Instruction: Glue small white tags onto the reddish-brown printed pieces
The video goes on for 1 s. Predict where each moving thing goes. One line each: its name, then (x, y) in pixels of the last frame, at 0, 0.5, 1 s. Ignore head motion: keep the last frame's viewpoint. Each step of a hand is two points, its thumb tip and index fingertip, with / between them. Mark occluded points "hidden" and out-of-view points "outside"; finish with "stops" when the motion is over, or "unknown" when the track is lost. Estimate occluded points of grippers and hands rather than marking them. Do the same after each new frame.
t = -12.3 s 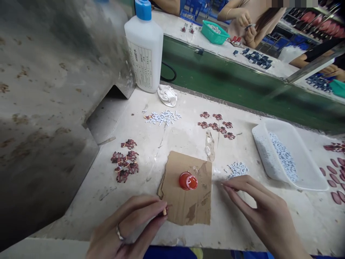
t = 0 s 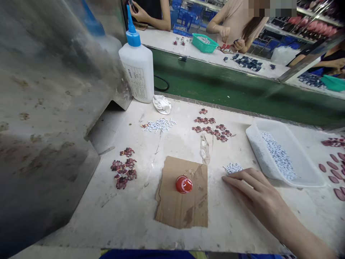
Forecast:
small white tag: hidden (221, 184) (210, 180)
right hand: (238, 187)/(223, 180) (225, 187)/(224, 185) (216, 186)/(212, 186)

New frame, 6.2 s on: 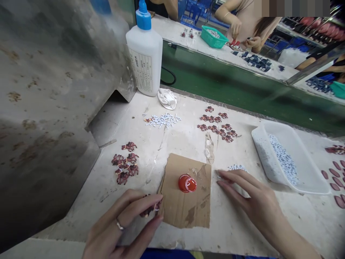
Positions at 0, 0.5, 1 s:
reddish-brown printed piece: (153, 209) (160, 216) (148, 218)
small white tag: hidden (219, 172) (198, 184)
left hand: (151, 214)/(160, 203) (158, 216)/(162, 204) (159, 215)/(160, 204)
right hand: (225, 181)/(220, 176) (225, 176)/(219, 175) (209, 187)/(202, 189)

